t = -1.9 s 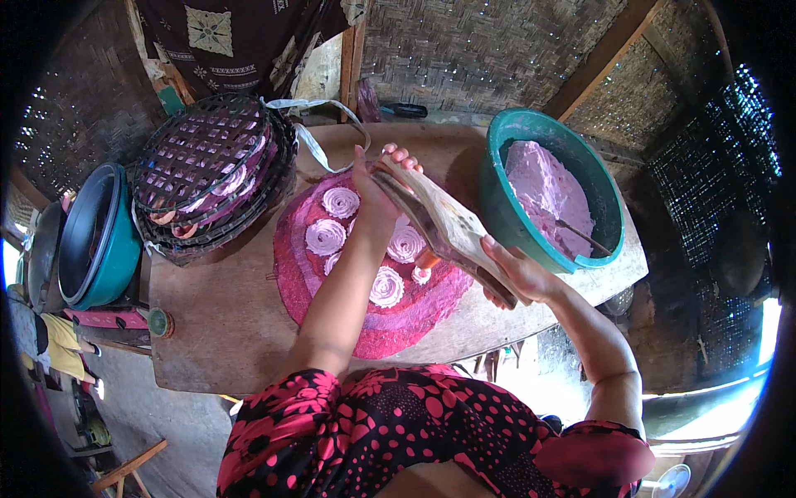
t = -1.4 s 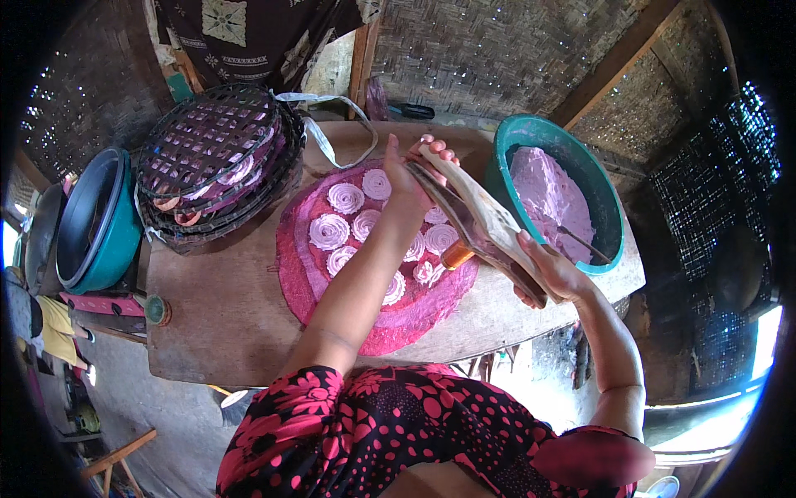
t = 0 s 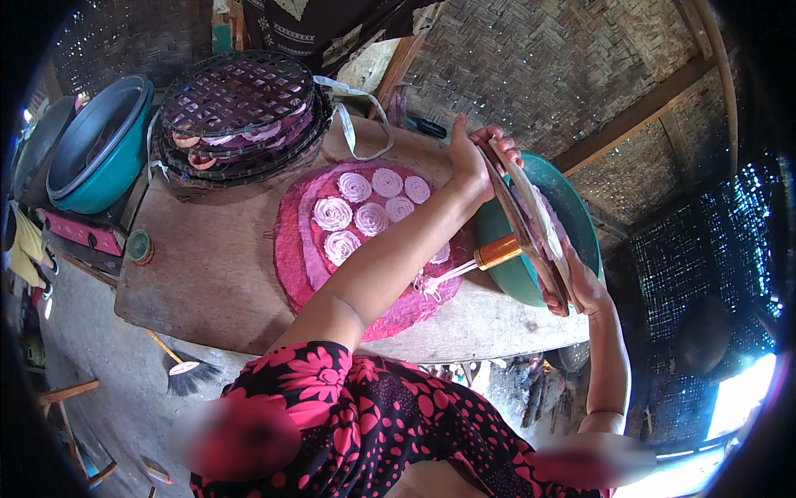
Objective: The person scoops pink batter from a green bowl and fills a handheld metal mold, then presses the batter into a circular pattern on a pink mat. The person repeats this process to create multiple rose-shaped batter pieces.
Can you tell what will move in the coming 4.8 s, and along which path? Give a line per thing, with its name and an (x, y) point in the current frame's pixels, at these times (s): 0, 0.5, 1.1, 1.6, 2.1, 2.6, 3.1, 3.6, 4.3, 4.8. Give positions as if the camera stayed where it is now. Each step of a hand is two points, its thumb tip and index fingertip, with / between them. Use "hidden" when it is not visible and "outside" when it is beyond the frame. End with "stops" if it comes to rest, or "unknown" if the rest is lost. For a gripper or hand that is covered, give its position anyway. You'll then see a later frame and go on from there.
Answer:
wooden-handled mold with copper tube: (522, 240) (518, 237) (514, 240) (470, 265) (482, 249) (356, 277) (425, 230) (295, 243) (332, 256) (317, 251)
wooden plunger with white piston: (542, 224) (536, 223) (531, 227) (483, 254) (502, 242) (413, 301) (455, 194) (532, 258) (493, 272) (494, 293)
left hand: (456, 116)/(494, 135) (450, 115)/(484, 133) (446, 112)/(477, 136) (388, 152)/(393, 157) (398, 210)/(393, 188) (443, 307)/(454, 306) (407, 292)/(405, 286) (325, 251)/(322, 239) (353, 257)/(346, 235) (345, 247)/(340, 222)
right hand: (570, 237)/(545, 288) (563, 234)/(547, 286) (556, 240)/(544, 289) (503, 273)/(492, 309) (520, 265)/(502, 299) (462, 280)/(469, 289) (412, 296)/(417, 274) (601, 217)/(611, 215) (566, 242)/(568, 242) (564, 266)/(572, 265)

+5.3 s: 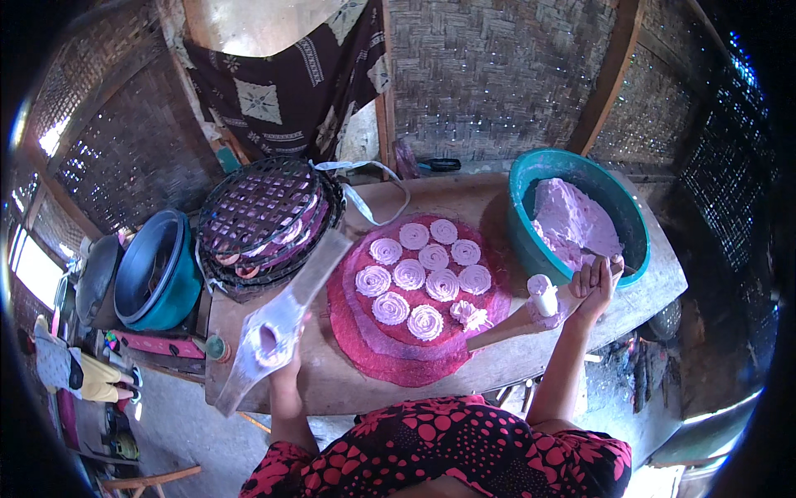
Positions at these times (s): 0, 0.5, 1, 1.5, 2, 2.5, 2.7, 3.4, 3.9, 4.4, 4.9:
wooden-handled mold with copper tube: (270, 336) (318, 328) (338, 337) (349, 330) (268, 339) outside outside outside (181, 479) (178, 331) (496, 309)
wooden plunger with white piston: (542, 310) (535, 292) (529, 277) (531, 271) (391, 281) (296, 469) outside outside (208, 481) (263, 467) (479, 341)
thin metal pick with handle: hidden hidden hidden hidden hidden hidden hidden hidden hidden (383, 341) (639, 453)
left hand: (296, 325)/(291, 313) (339, 337)/(349, 324) (362, 337)/(363, 314) (376, 329)/(377, 307) (289, 345)/(284, 318) outside outside (235, 496)/outside (184, 470)/(175, 473) (157, 306)/(140, 308) (521, 295)/(512, 277)
right hand: (606, 262)/(613, 256) (594, 250)/(595, 246) (579, 231)/(577, 231) (580, 229)/(576, 230) (421, 269)/(401, 267) (253, 354)/(254, 359) (179, 367)/(182, 368) (212, 361)/(213, 357) (168, 355)/(169, 350) (426, 320)/(427, 301) (669, 489)/(682, 474)

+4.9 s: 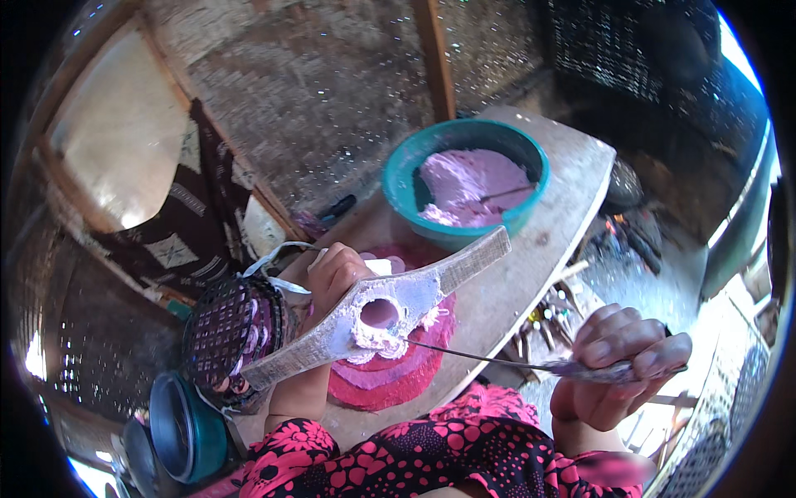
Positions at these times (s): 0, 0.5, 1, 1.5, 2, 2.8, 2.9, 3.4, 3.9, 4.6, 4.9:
wooden-handled mold with copper tube: (378, 312) (371, 329) (362, 336) (362, 338) (364, 339) (370, 337) (370, 337) (336, 274) (545, 292) (600, 338) (603, 330)
wooden plunger with white piston: (381, 342) (367, 357) (362, 363) (365, 368) (368, 369) (370, 366) (370, 367) (385, 347) (504, 393) (536, 414) (542, 410)
thin metal pick with handle: (547, 369) (399, 391) (385, 388) (390, 388) (394, 391) (528, 416) (538, 416) (608, 415) (613, 329) (649, 399) (651, 416)
left hand: (395, 290)/(371, 284) (384, 308)/(367, 301) (380, 316)/(361, 311) (382, 322)/(360, 314) (385, 321)/(363, 314) (389, 322)/(366, 310) (390, 323)/(367, 311) (382, 278)/(370, 268) (555, 261)/(552, 295) (613, 310)/(604, 344) (614, 301)/(606, 338)
right hand: (626, 385)/(643, 358) (390, 385)/(378, 368) (379, 383)/(363, 374) (381, 390)/(372, 378) (384, 387)/(371, 376) (396, 394)/(373, 383) (398, 394)/(375, 382) (690, 445)/(691, 424) (647, 345)/(647, 340) (666, 421)/(667, 419) (654, 437)/(660, 433)

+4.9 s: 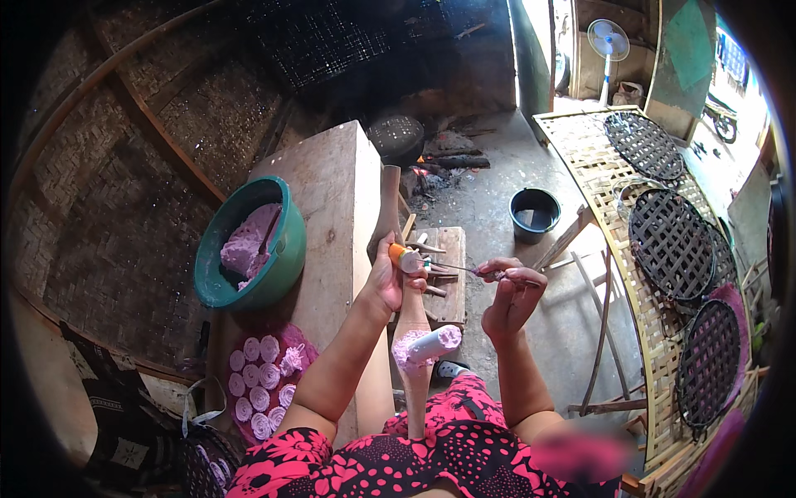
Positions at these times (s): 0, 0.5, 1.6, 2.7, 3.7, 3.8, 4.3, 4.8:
thin metal pick with handle: (476, 271) (476, 276) (471, 280) (455, 255) (474, 280) (469, 282) (459, 290) (445, 293)
right hand: (506, 280)/(512, 271) (496, 286)/(505, 276) (486, 280)/(494, 274) (490, 239)/(488, 238) (516, 285)/(519, 275) (508, 286)/(512, 276) (488, 301)/(497, 285) (467, 299)/(474, 289)

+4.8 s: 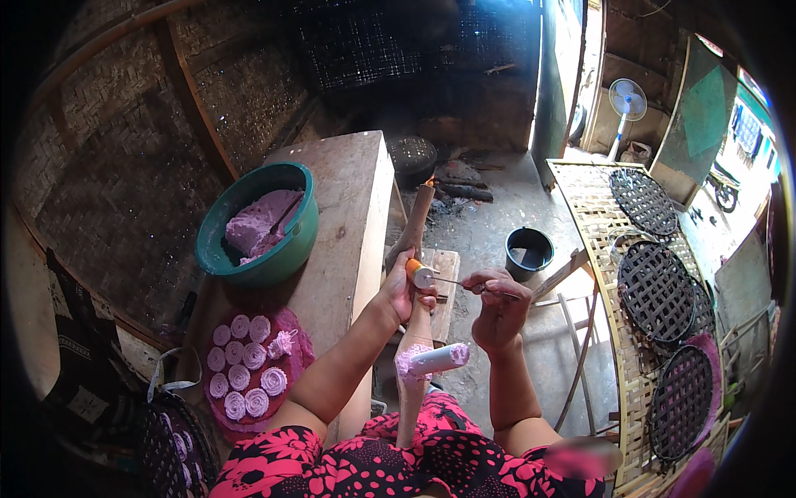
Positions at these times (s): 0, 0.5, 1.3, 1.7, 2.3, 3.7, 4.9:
wooden-handled mold with copper tube: (414, 269) (409, 267) (388, 265) (148, 375) outside outside outside
wooden plunger with white piston: (418, 364) (416, 362) (409, 364) (257, 426) hidden hidden hidden
thin metal pick with handle: (470, 285) (473, 290) (475, 296) (339, 432) (261, 487) (236, 478) outside
left hand: (410, 246)/(424, 271) (405, 245)/(420, 271) (382, 244)/(396, 272) (124, 378)/(149, 366) unknown
right hand: (489, 293)/(496, 285) (488, 299)/(497, 292) (519, 307)/(522, 298) (368, 316)/(364, 312) (256, 472)/(253, 465) (240, 476)/(234, 474) unknown

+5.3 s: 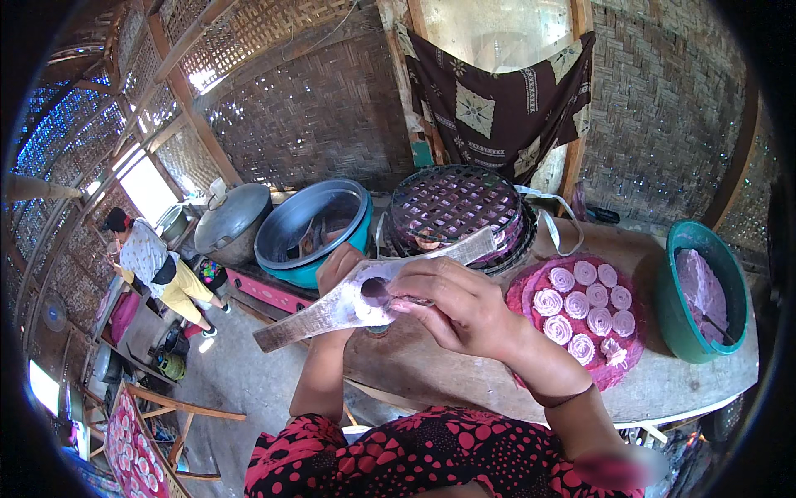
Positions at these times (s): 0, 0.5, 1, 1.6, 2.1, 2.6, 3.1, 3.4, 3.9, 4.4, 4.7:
wooden-handled mold with copper tube: (373, 291) (372, 293) (372, 293) (374, 291) (375, 291) (375, 290) (375, 293) (374, 294) (369, 296) (337, 275) (311, 254)
thin metal pick with handle: (410, 300) (406, 307) (403, 310) (409, 304) (412, 303) (410, 300) (410, 300) (410, 302) (408, 302) (455, 299) (444, 253)
left hand: (386, 282)/(368, 272) (385, 283)/(366, 275) (384, 286)/(366, 275) (384, 281)/(366, 274) (386, 280)/(368, 273) (385, 281)/(367, 272) (386, 280)/(369, 273) (383, 283)/(366, 273) (384, 284)/(365, 275) (355, 267)/(337, 251) (296, 229)/(318, 247)
right hand: (404, 313)/(397, 289) (397, 316)/(388, 293) (394, 315)/(387, 296) (402, 316)/(390, 293) (405, 315)/(395, 291) (404, 310)/(395, 288) (403, 313)/(394, 290) (401, 315)/(393, 292) (400, 315)/(394, 294) (495, 306)/(499, 289) (499, 238)/(495, 224)

